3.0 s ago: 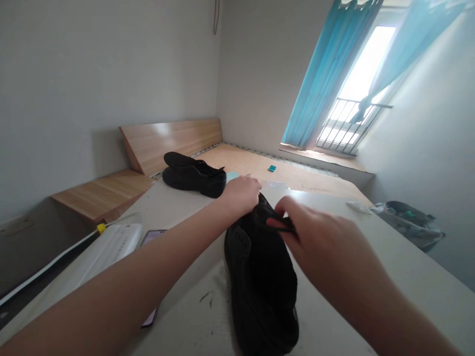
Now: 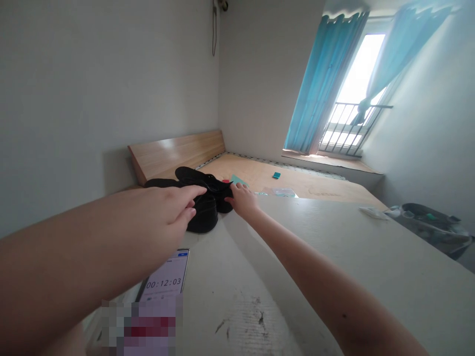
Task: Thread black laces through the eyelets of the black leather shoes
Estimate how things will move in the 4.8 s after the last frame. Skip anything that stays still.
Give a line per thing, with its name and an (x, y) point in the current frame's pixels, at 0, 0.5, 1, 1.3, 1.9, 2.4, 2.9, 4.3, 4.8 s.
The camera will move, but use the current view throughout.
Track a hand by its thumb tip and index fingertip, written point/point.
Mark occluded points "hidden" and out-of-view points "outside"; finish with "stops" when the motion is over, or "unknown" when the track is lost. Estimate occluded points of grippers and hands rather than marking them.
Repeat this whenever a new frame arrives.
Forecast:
black leather shoe: (215, 193) (266, 232) (316, 318) (304, 320) (300, 306) (298, 315) (299, 323) (313, 320) (303, 316)
black insole: (194, 176) (194, 176) (194, 176) (194, 176) (194, 176) (194, 176) (284, 262) (303, 248) (316, 250)
black shoelace: hidden hidden hidden hidden (289, 241) (318, 266) (325, 287) stops
left hand: (193, 203)/(204, 190) (218, 228)/(234, 215) (271, 281)/(270, 260) (272, 303)/(264, 249) (274, 307)/(261, 242) (274, 280)/(257, 256) (270, 264)/(262, 262) (290, 265)/(277, 250) (279, 279)/(277, 247)
right hand: (227, 197)/(230, 190) (270, 256)/(274, 253) (320, 337)/(312, 308) (267, 269)/(274, 254) (281, 231)/(280, 237) (295, 235)/(302, 241) (290, 224)/(282, 227) (287, 226)/(297, 236) (292, 219)/(290, 226)

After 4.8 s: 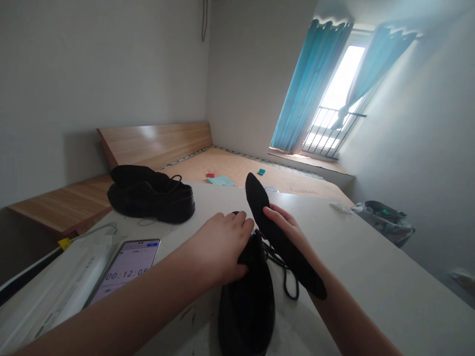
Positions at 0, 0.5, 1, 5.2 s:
black leather shoe: (247, 292) (247, 293) (251, 293) (253, 309)
black insole: (283, 237) (287, 235) (326, 257) hidden
left hand: (245, 265)/(248, 235) (241, 235)/(244, 236) (232, 232)/(239, 241) (220, 248)/(248, 236)
right hand: (261, 207)/(260, 214) (268, 206)/(268, 222) (291, 212)/(291, 230) unknown

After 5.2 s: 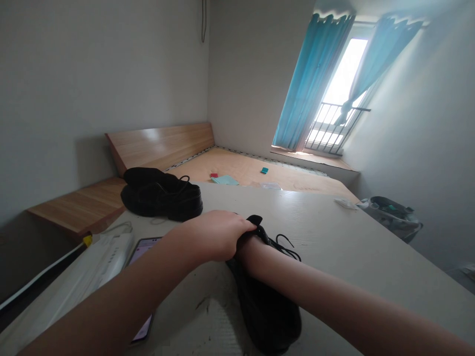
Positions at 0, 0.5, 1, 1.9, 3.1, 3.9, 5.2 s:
black leather shoe: (266, 297) (265, 296) (263, 298) (257, 282) (265, 287) stops
black shoelace: (286, 248) (286, 248) (286, 248) (286, 248) (286, 254) (276, 217) (238, 180)
left hand: (232, 242)/(258, 232) (232, 245)/(258, 235) (235, 248)/(257, 240) (233, 245)/(257, 242) (252, 288)/(253, 270) (263, 214)/(261, 191) unknown

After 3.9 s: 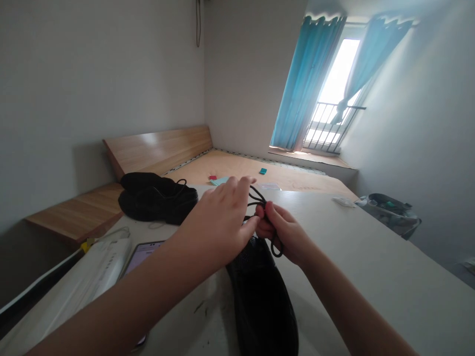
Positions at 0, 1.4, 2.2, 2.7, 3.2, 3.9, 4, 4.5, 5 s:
black shoelace: (267, 218) (235, 182) (227, 219) (264, 225) (201, 235) stops
right hand: (265, 201)/(259, 219) (309, 199)/(301, 200) (304, 203)/(299, 202) (269, 219)/(271, 229) (263, 244)/(277, 254) (266, 245)/(274, 254) (266, 243)/(273, 253) (266, 243)/(272, 253) (260, 242)/(269, 250)

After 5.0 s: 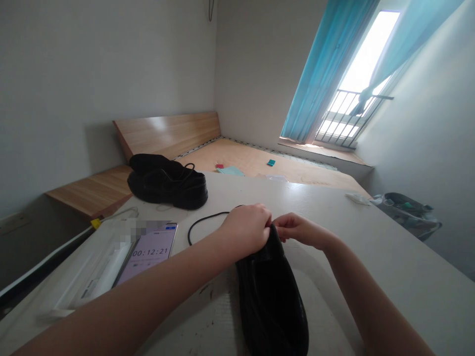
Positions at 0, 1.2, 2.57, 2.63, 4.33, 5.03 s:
black leather shoe: (271, 289) (265, 276) stops
black shoelace: (208, 218) (246, 226) (255, 198) (256, 201) (232, 197) (258, 194)
left hand: (269, 229)/(268, 232) (227, 234)/(223, 246) (228, 216)/(225, 211) (228, 211)/(225, 205) (240, 175)/(236, 166) (250, 161)/(258, 153)
right hand: (271, 232)/(279, 240) (255, 222)/(254, 229) (269, 182)/(270, 188) (270, 181)/(271, 187) (243, 202)/(244, 208) (279, 166)/(280, 172)

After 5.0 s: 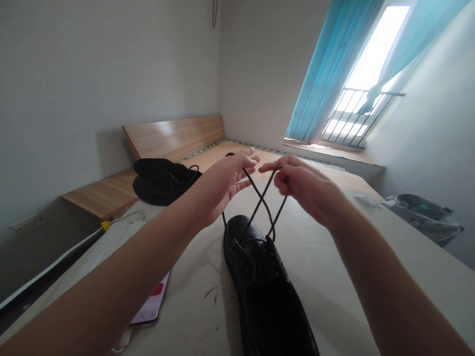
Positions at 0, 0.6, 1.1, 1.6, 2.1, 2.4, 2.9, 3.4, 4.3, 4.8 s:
black leather shoe: (265, 287) (265, 287) (265, 287) (265, 287) (265, 287) (265, 287) (273, 292) (259, 290) (255, 281) (255, 281)
black shoelace: (261, 198) (284, 223) (285, 220) (279, 217) (278, 214) (276, 162) (332, 211) (346, 210) (273, 227) (267, 235)
left hand: (252, 165)/(261, 155) (263, 187)/(261, 189) (264, 188)/(258, 192) (266, 190)/(260, 195) (262, 177)/(251, 190) (255, 108)/(251, 138) (277, 280)/(259, 239) (275, 277)/(267, 236) (237, 127)/(232, 145) (242, 216)/(222, 232)
right hand: (282, 169)/(283, 175) (258, 186)/(264, 194) (265, 184)/(262, 191) (267, 176)/(261, 174) (262, 177)/(261, 191) (279, 171)/(279, 204) (400, 116)/(466, 147) (424, 123)/outside (355, 150)/(368, 143) (297, 230)/(296, 249)

